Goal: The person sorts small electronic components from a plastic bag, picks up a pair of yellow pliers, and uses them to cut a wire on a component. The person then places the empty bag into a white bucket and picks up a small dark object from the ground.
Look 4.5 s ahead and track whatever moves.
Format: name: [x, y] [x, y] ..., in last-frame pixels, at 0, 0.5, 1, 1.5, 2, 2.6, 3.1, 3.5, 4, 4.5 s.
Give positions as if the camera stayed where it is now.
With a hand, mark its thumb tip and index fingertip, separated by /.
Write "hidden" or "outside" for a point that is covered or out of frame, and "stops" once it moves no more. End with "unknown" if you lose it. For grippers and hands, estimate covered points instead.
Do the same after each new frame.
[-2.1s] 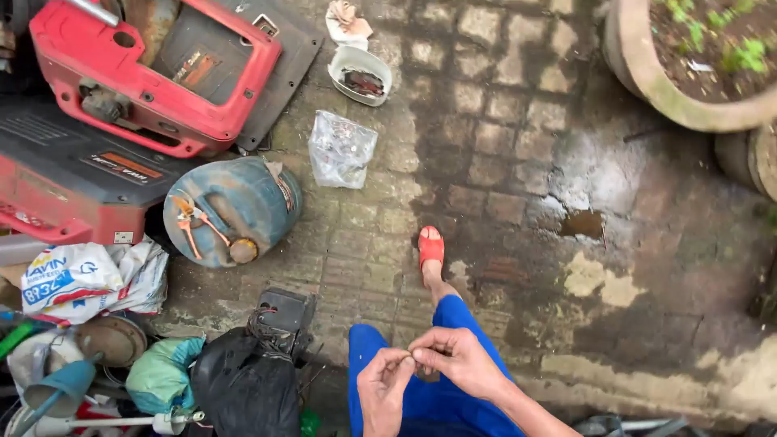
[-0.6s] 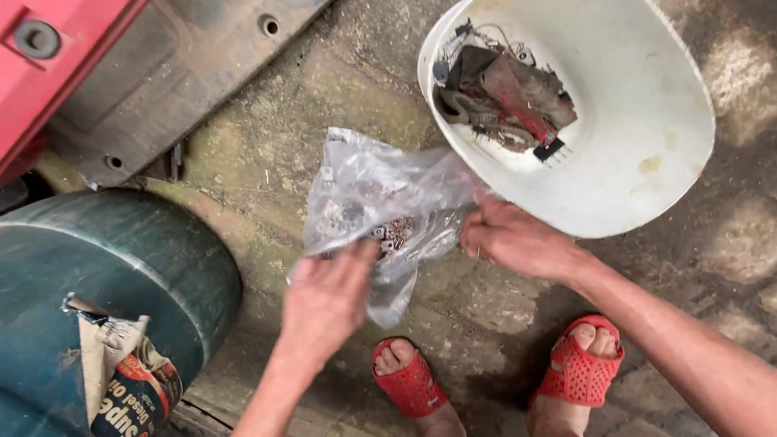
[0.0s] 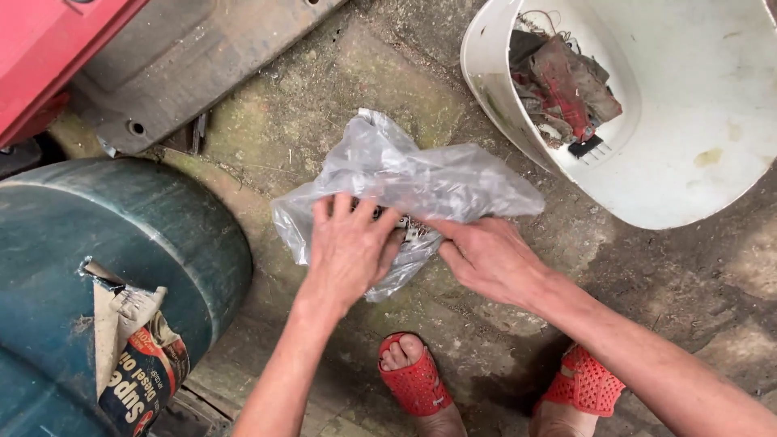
clear plastic bag of electronic components: [398, 197] [389, 210] [379, 213] [377, 207] [369, 204] [380, 194] [372, 192] [367, 190] [370, 193] [375, 198]
left hand: [400, 236]/[405, 206] [392, 294]/[409, 253] [365, 267]/[352, 238] [374, 292]/[364, 279] [349, 264]/[357, 230] [373, 238]/[324, 182] [376, 237]/[369, 199] [379, 246]/[382, 222] [378, 250]/[360, 217] [368, 242]/[344, 209]
right hand: [454, 247]/[430, 233] [475, 247]/[455, 232] [515, 265]/[479, 207] [437, 217]/[414, 198] [431, 199]/[398, 192] [443, 179]/[430, 170] [437, 173]/[430, 164] [439, 169]/[423, 155] [445, 174]/[449, 172] [441, 193]/[416, 185]

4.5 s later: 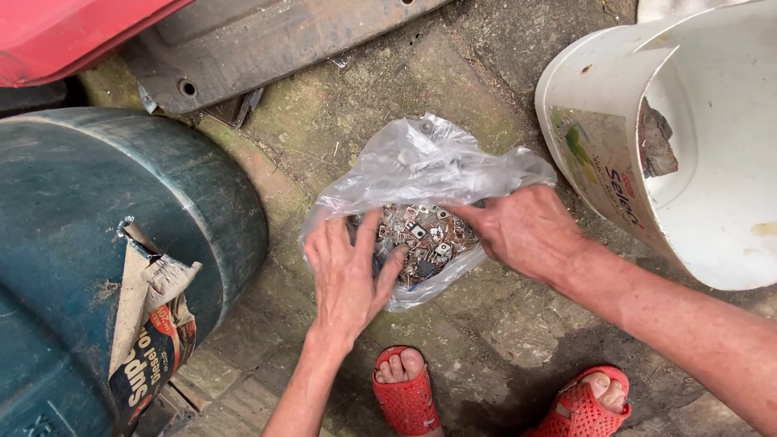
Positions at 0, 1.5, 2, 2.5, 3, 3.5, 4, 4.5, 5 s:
left hand: [399, 250]/[380, 212] [355, 280]/[364, 274] [396, 295]/[404, 274] [398, 287]/[397, 272] [408, 311]/[410, 295] [400, 310]/[392, 306] [400, 275]/[403, 261] [397, 296]/[399, 270] [412, 334]/[405, 293]
right hand: [485, 214]/[457, 202] [461, 253]/[431, 244] [472, 276]/[438, 265] [491, 266]/[464, 253] [492, 295]/[459, 280] [497, 248]/[437, 246] [467, 288]/[435, 273] [494, 282]/[466, 267] [465, 285]/[428, 266]

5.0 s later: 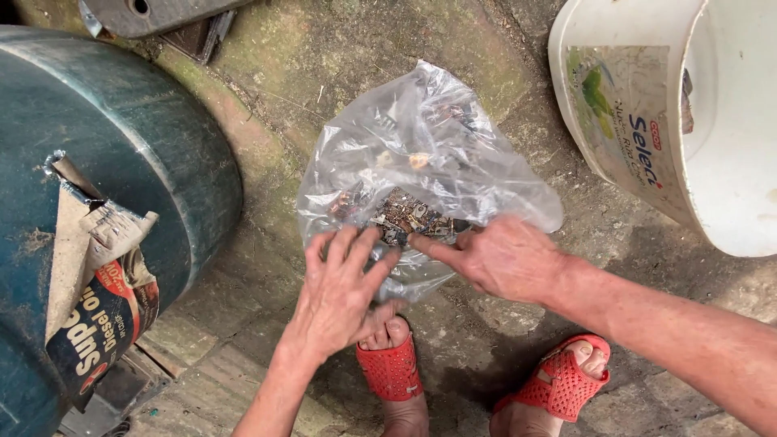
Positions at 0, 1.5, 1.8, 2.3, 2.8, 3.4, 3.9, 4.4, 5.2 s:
clear plastic bag of electronic components: [419, 177] [409, 200] [416, 202] [412, 187] [415, 190] [439, 207] [447, 189] [447, 183] [445, 172]
left hand: [400, 300]/[393, 258] [354, 331]/[381, 318] [397, 356]/[396, 292] [367, 323]/[353, 284] [346, 301]/[377, 251] [435, 354]/[428, 284] [391, 259]/[429, 228] [446, 207]/[467, 160] [438, 210]/[440, 133]
right hand: [457, 251]/[419, 231] [461, 197]/[471, 210] [483, 225]/[428, 219] [434, 243]/[372, 241] [467, 220]/[425, 202] [562, 209]/[574, 253] [572, 219]/[583, 249] [542, 205]/[563, 217] [494, 136]/[514, 167]

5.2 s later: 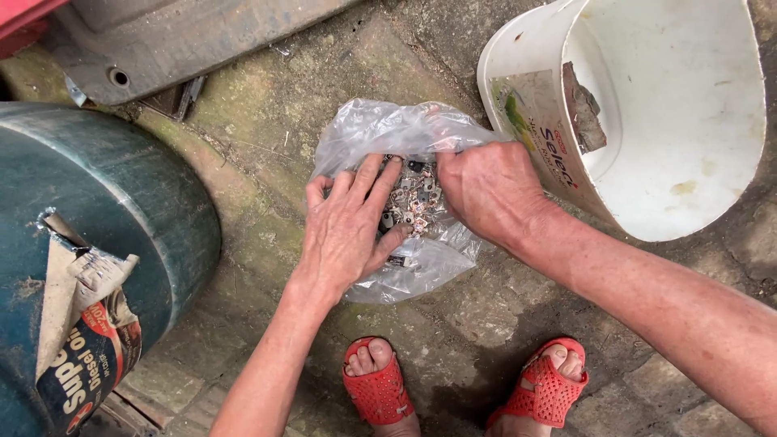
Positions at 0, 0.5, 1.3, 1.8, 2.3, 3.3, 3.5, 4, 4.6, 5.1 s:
tiny metal electronic part: hidden hidden hidden hidden hidden [414, 207] [407, 218] [405, 230] [425, 240] hidden
left hand: [403, 232]/[397, 163] [386, 197]/[390, 143] [377, 191]/[370, 140] [379, 200]/[375, 191] [377, 209]/[381, 202] [383, 218]/[391, 197] [394, 229]/[398, 212] [392, 229]/[396, 221] [402, 243]/[398, 224] [402, 270]/[402, 262]
right hand: [443, 162]/[465, 188] [433, 174]/[412, 160] [451, 167]/[424, 142] [462, 185]/[452, 183] [427, 184]/[434, 195] [418, 208]/[415, 213] [419, 221]/[418, 223] [414, 231]/[416, 235] [438, 246]/[437, 250] [445, 185]/[437, 181]

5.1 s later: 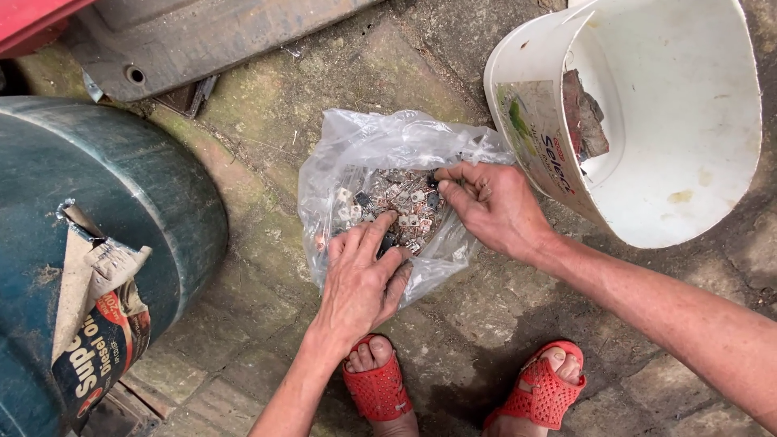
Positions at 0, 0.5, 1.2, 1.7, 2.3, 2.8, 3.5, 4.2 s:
left hand: [405, 267]/[405, 259] [373, 246]/[360, 202] [373, 278]/[361, 232] [378, 259]/[363, 237] [354, 226]/[369, 202] [361, 216]/[370, 208] [412, 271]/[412, 248] [412, 273]/[412, 266]
right hand: [449, 184]/[441, 180] [451, 217]/[428, 204] [438, 218]/[425, 212] [423, 222]/[403, 217] [453, 207]/[447, 209] [454, 201]/[450, 204] [456, 199]/[396, 221] [445, 211]/[398, 222]

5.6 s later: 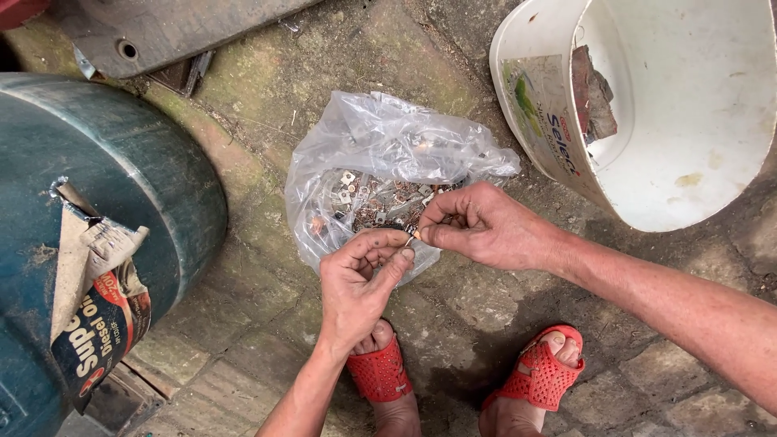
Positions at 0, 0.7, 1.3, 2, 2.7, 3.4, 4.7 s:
small electronic component with wire leads: [413, 235] [412, 241] [408, 235] [402, 345] [342, 394] [400, 263] [409, 247]
left hand: [408, 253]/[407, 239] [402, 249]/[410, 246] [398, 238]/[403, 233] [392, 352]/[392, 340] [332, 395]/[326, 385] [404, 270]/[403, 266] [399, 249]/[405, 243]
right hand: [429, 236]/[424, 241] [429, 237]/[422, 244] [427, 224]/[412, 235] [411, 338]/[404, 353] [350, 378]/[347, 393] [403, 259]/[397, 269] [416, 247]/[413, 252]

